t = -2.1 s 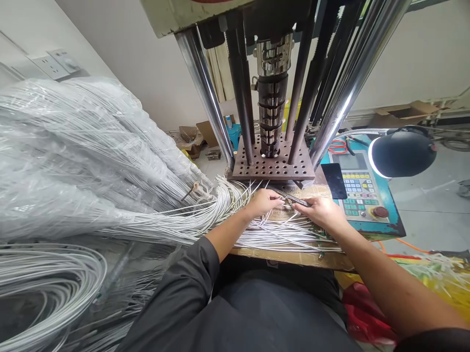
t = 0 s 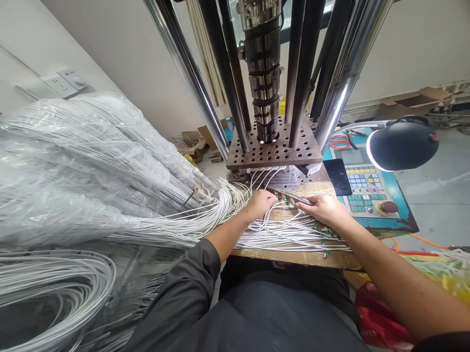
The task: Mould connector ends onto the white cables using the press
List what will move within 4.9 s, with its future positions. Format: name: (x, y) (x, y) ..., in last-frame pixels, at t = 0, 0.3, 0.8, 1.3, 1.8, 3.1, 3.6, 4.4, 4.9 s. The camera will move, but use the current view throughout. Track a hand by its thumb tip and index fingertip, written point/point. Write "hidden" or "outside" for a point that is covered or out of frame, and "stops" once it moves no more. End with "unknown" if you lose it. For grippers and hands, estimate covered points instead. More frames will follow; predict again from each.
metal comb-shaped jig bar: hidden hidden hidden hidden hidden hidden hidden (276, 168) (285, 173)
small bunch of white cables with connectors: (261, 179) (261, 179) (261, 179) (261, 179) (253, 185) (248, 182) (253, 177) (255, 198) (263, 203)
left hand: (276, 199)/(274, 206) (276, 200)/(274, 206) (276, 199)/(274, 204) (278, 200)/(276, 204) (259, 178)/(252, 176) (264, 181)/(265, 186) (262, 177)/(262, 183) (266, 199)/(261, 204) (268, 210)/(264, 214)
right hand: (296, 204)/(303, 201) (297, 204)/(303, 201) (296, 204)/(303, 201) (298, 203)/(304, 200) (311, 207)/(307, 202) (405, 231)/(409, 230) unknown

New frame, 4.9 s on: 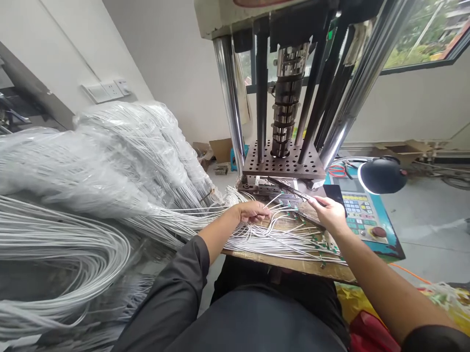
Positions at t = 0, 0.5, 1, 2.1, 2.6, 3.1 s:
metal comb-shaped jig bar: (291, 190) (313, 214) (317, 229) (324, 222) (314, 212) (308, 210)
small bunch of white cables with connectors: (272, 210) (289, 250) (289, 269) (305, 253) (298, 248) (298, 248)
left hand: (276, 217)/(270, 221) (286, 248)/(276, 250) (291, 265)/(276, 264) (319, 247)/(311, 255) unknown
right hand: (307, 200)/(309, 200) (336, 226)/(335, 221) (353, 257)/(352, 248) (354, 244)/(356, 236) (341, 221)/(340, 221) (319, 212)/(319, 210)

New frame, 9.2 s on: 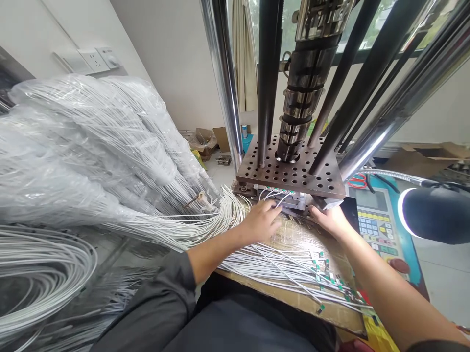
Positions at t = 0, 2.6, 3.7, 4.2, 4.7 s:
small bunch of white cables with connectors: (273, 200) (261, 213) stops
left hand: (278, 224)/(282, 211) (224, 272)/(211, 252) (224, 269)/(210, 252) (224, 268)/(211, 251) (254, 266)/(267, 264)

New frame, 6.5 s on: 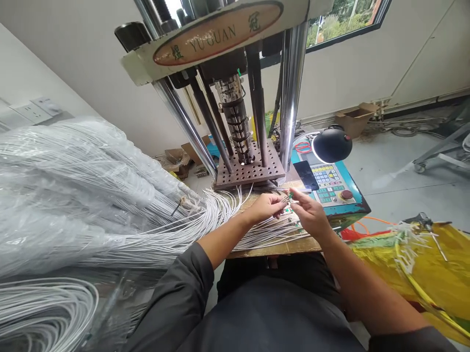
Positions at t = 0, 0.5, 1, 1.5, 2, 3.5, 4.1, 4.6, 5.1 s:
metal comb-shaped jig bar: (283, 191) (287, 190) (278, 197) stops
left hand: (290, 205)/(282, 212) (285, 201)/(282, 208) (283, 208)/(284, 211) (283, 209)/(284, 211) (283, 207)/(282, 212) (276, 205)/(275, 210) stops
right hand: (290, 205)/(288, 188) (299, 193)/(293, 190) (289, 201)/(281, 195) stops

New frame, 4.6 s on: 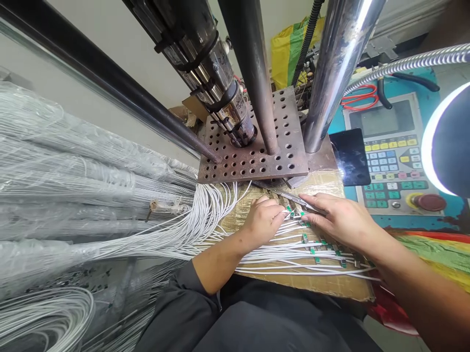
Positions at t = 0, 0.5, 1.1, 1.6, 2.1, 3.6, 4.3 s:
small bunch of white cables with green connectors: (285, 215) (285, 216) (285, 214) (281, 210) stops
left hand: (287, 212)/(284, 219) (285, 212)/(282, 221) (285, 213)/(283, 221) (284, 206)/(284, 213) (273, 205)/(274, 207) (274, 207)/(272, 215) (276, 205)/(278, 209)

